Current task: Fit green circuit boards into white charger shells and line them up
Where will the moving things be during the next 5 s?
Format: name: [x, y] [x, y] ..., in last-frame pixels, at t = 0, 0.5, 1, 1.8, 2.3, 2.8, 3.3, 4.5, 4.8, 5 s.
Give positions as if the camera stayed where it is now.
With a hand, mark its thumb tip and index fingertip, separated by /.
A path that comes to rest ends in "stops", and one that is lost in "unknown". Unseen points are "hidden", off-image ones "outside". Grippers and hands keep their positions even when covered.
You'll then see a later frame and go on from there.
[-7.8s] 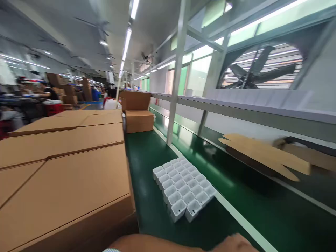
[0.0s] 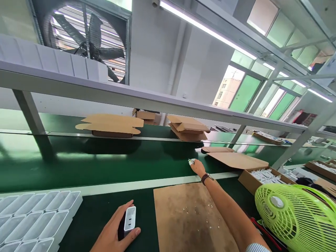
white charger shell: [130, 219] [125, 218] [126, 218] [127, 227] [129, 227] [129, 228] [133, 231] [133, 227] [129, 231] [129, 228]
green circuit board with plug: [180, 180] [150, 206] [153, 205] [142, 221] [141, 222] [139, 223] [139, 229] hidden hidden hidden
left hand: [134, 221]/[132, 201] [132, 224]/[128, 203] [131, 228]/[126, 203] [125, 231]/[132, 206] [127, 231]/[134, 208] [129, 231]/[135, 209] [133, 235]/[139, 211] [143, 247]/[125, 202] [133, 235]/[128, 206] [130, 232]/[128, 206]

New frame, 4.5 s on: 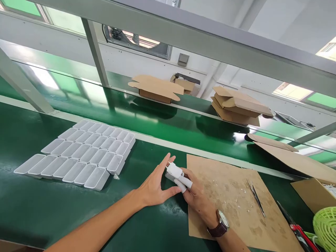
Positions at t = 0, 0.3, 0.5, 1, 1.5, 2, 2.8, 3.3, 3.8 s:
white charger shell: [173, 172] [169, 173] [169, 171] [169, 171] [180, 177] [179, 171] [181, 153] [185, 155] [185, 155]
white charger shell: [97, 178] [97, 178] [97, 178] [97, 178] [97, 178] [97, 178] [97, 178] [97, 178] [109, 175]
left hand: [179, 187]/[169, 153] [172, 177]/[171, 156] [170, 174]/[170, 156] [169, 173]/[169, 156] [179, 186]/[177, 165] [176, 181]/[175, 160] [183, 159]/[179, 142] [183, 165]/[179, 148] [115, 170]/[115, 165]
right hand: [179, 181]/[174, 171] [177, 181]/[172, 170] [176, 181]/[172, 171] [175, 182]/[170, 173] [185, 172]/[176, 169] [182, 172]/[176, 165] [191, 170]/[187, 170] [189, 170]/[186, 168] [192, 172]/[188, 170]

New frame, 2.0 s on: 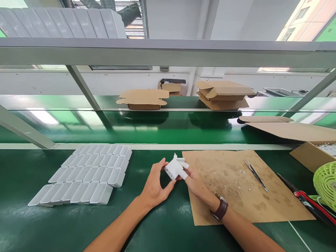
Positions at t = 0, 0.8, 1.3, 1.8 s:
white charger shell: [173, 169] [174, 152] [180, 153] [180, 153]
white charger shell: [101, 194] [101, 194] [101, 194] [111, 190]
left hand: [172, 179]/[165, 159] [178, 158]/[171, 143] [179, 164]/[172, 148] [115, 183]/[114, 178]
right hand: [176, 169]/[170, 164] [188, 166]/[185, 167] [187, 166]/[184, 165] [191, 168]/[186, 167]

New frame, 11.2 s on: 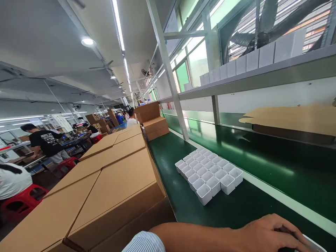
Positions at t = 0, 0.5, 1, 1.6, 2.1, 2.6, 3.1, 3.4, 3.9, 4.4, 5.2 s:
white charger shell: hidden hidden [309, 250] outside outside [291, 240] [295, 247] [297, 250] outside outside outside

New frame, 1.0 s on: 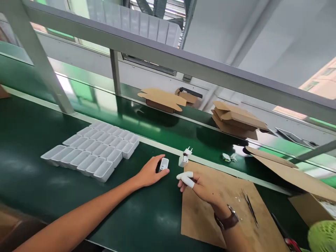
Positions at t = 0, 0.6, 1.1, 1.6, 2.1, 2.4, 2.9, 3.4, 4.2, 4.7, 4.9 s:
white charger shell: [164, 165] [165, 168] [166, 168] [159, 165] [160, 167] [161, 168] [162, 170] [164, 173] stops
green circuit board with plug: [228, 157] [220, 153] [222, 153] [167, 173] [173, 169] [174, 171] [181, 171] [174, 173] [174, 171] stops
left hand: [167, 168]/[164, 155] [168, 174]/[166, 158] [168, 175]/[167, 159] [162, 171]/[161, 158] [163, 174]/[163, 162] [163, 175]/[163, 163] [162, 175]/[167, 159] [162, 177]/[171, 162] [164, 178]/[172, 163] stops
right hand: [180, 175]/[177, 180] [211, 152]/[212, 151] [223, 146]/[218, 152] [170, 174]/[171, 168] [177, 179]/[175, 165] [174, 181]/[173, 167] [181, 183]/[184, 170] [176, 188]/[177, 176] [177, 186]/[176, 173] stops

